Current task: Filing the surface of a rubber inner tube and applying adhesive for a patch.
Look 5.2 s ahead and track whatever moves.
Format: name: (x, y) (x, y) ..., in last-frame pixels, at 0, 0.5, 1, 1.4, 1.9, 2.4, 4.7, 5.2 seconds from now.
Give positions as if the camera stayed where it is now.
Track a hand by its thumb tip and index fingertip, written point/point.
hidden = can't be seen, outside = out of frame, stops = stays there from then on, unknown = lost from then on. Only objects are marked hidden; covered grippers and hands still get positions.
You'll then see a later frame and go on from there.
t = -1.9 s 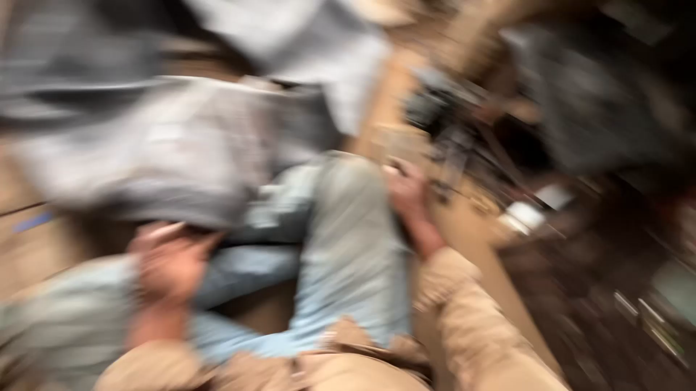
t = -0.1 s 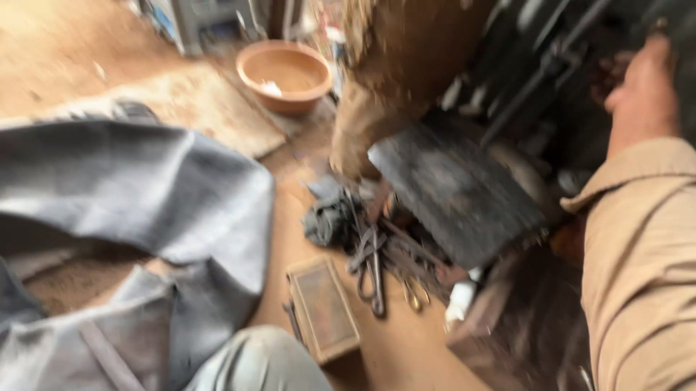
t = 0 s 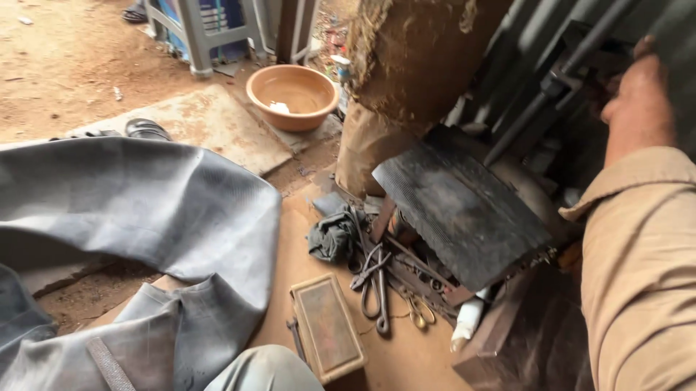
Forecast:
small rectangular black metal tray: (605, 63) (637, 84) (494, 216) outside outside outside outside outside
short flat metal plate: hidden (647, 65) (489, 207) outside outside outside hidden hidden
large grey rubber inner tube: (98, 348) (97, 335) outside outside outside outside hidden outside
left hand: (91, 382)/(100, 366) (121, 334)/(122, 328) outside outside outside outside unknown
right hand: (652, 39)/(619, 63) (680, 89)/(649, 97) (553, 254)/(546, 261) outside outside outside (509, 358)/(521, 322) outside/(202, 350)

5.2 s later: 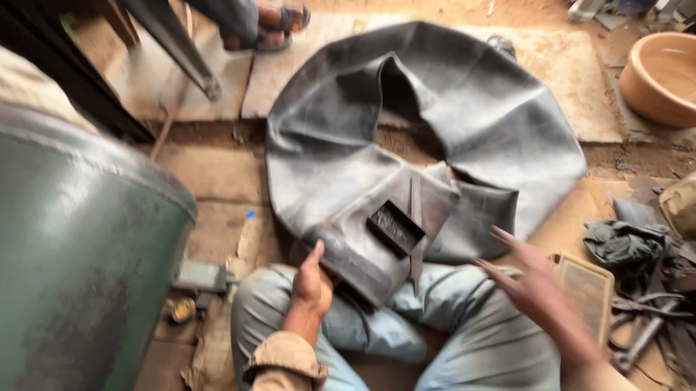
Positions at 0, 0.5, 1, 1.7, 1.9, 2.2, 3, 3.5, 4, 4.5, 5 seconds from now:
small rectangular black metal tray: (396, 227) (387, 219) (367, 242) (350, 252) (350, 253) (347, 259) (352, 254) (342, 255) (348, 256) (348, 254) (363, 253)
large grey rubber inner tube: (353, 185) (334, 173) (327, 172) (324, 173) (325, 179) (331, 176) (347, 168) (346, 169) (351, 169) (343, 169) (332, 172)
left hand: (317, 239)/(329, 233) (313, 235)/(327, 231) (309, 233)/(320, 233) (314, 233)/(321, 235) (321, 238)/(323, 238) (321, 244)/(321, 247) (325, 233)/(322, 229) (318, 235)/(309, 227) (323, 234)/(316, 226) (310, 228)/(310, 230) (313, 231)/(315, 233)
right hand: (486, 265)/(507, 233) (392, 246)/(418, 202) (377, 266)/(401, 221) (360, 277)/(380, 231) (358, 278)/(376, 229) (354, 277)/(366, 232) (369, 296)/(397, 244) (371, 297)/(393, 249) (355, 293)/(382, 244) (359, 283)/(373, 245) (370, 285)/(385, 247)

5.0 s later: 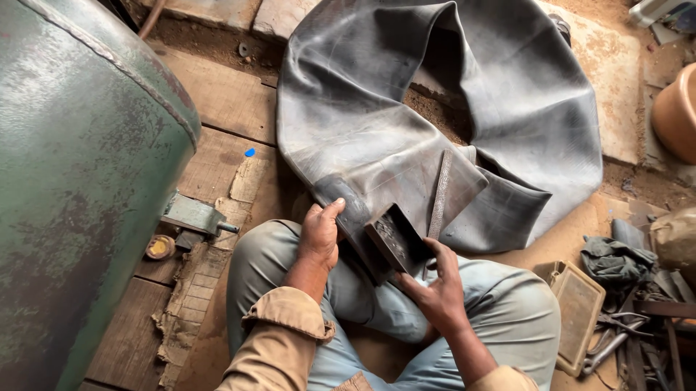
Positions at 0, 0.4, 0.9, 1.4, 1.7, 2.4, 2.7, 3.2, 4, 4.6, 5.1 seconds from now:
small rectangular black metal tray: (397, 240) (391, 245) (375, 237) (371, 237) (373, 237) (371, 241) stops
large grey rubber inner tube: (377, 139) (371, 138) (372, 136) (369, 136) (372, 138) (381, 141) (386, 140) (392, 140) stops
left hand: (340, 201)/(339, 202) (341, 200)/(341, 196) (338, 199)/(338, 197) (339, 196)/(341, 193) (358, 208)/(350, 194) (355, 213)/(347, 199) stops
right hand: (398, 276)/(422, 239) (394, 279)/(420, 242) (377, 273)/(405, 236) (374, 273)/(401, 238) (375, 273)/(400, 238) (374, 277)/(399, 238) (378, 276)/(407, 236) (448, 248)/(447, 233) (434, 259)/(431, 233) (417, 282)/(408, 245) (438, 276)/(423, 257)

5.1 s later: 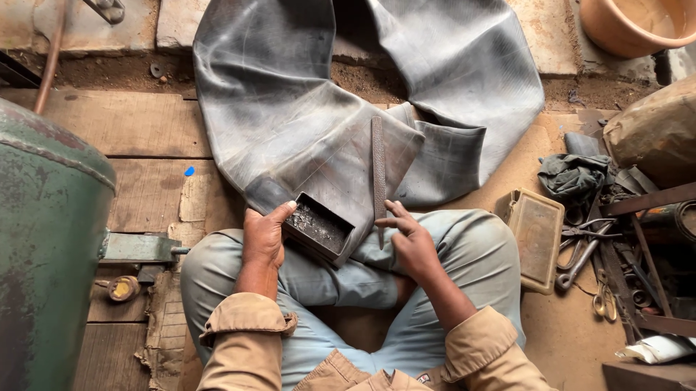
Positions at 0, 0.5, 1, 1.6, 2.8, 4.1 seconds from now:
small rectangular black metal tray: (319, 227) (318, 228) (318, 228) (317, 226) (314, 226) (343, 218)
left hand: (293, 204)/(281, 188) (292, 205)/(277, 188) (293, 206)/(281, 191) (292, 205)/(282, 191) (292, 205)/(281, 191) (273, 194)/(282, 191)
right hand: (396, 239)/(378, 225) (395, 233)/(378, 213) (378, 235)/(369, 203) (380, 238)/(372, 220) (317, 256)/(345, 200) (344, 244)/(373, 202)

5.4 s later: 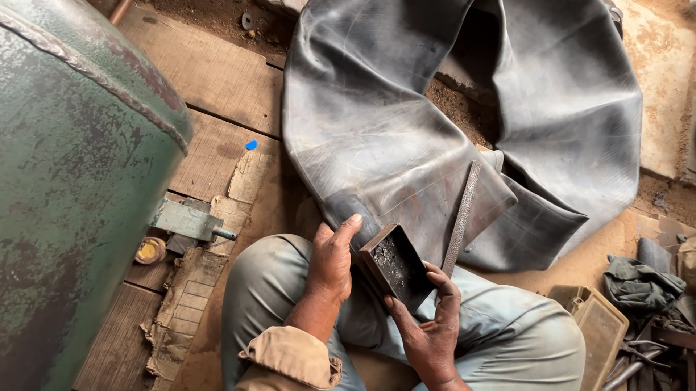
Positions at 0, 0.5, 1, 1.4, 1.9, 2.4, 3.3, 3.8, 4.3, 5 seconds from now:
small rectangular black metal tray: (396, 268) (390, 270) (387, 271) stops
large grey rubber inner tube: (394, 141) (394, 140) (392, 146) (404, 148) (416, 156) (424, 157) stops
left hand: (355, 218)/(358, 209) (359, 221)/(359, 210) (376, 237)/(364, 216) (374, 241)/(362, 221) (368, 241)/(359, 222) stops
right hand: (389, 301)/(428, 272) (382, 302)/(421, 274) (379, 301)/(419, 274) (382, 305)/(423, 270) (415, 327)/(468, 268) (442, 318)/(446, 273) (388, 323)/(424, 287) (387, 320)/(423, 284) (398, 315)/(424, 286) (389, 325)/(426, 281)

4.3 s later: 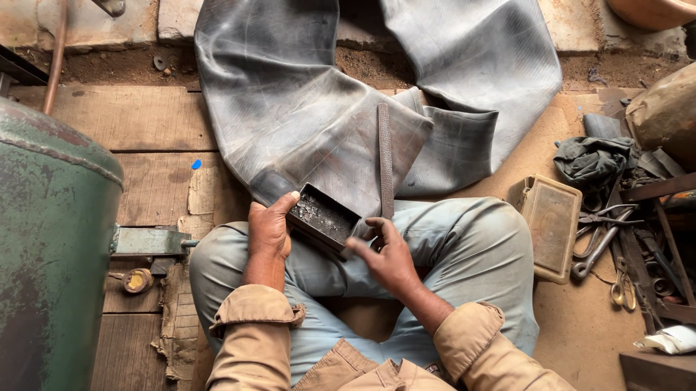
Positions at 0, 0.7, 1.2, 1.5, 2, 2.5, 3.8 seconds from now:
small rectangular black metal tray: (324, 218) (323, 218) (322, 220) (321, 221) (340, 205) (391, 207) (352, 232)
left hand: (296, 195)/(288, 184) (296, 196)/(287, 184) (309, 240)/(302, 225) (330, 253)/(325, 235) (331, 249)/(327, 240) (330, 249)/(325, 240) (330, 250)/(327, 233)
right hand: (347, 249)/(370, 220) (337, 258)/(362, 212) (339, 255)/(356, 217) (339, 256)/(355, 218) (359, 233)/(369, 208) (409, 240)/(420, 217) (368, 270)/(383, 232)

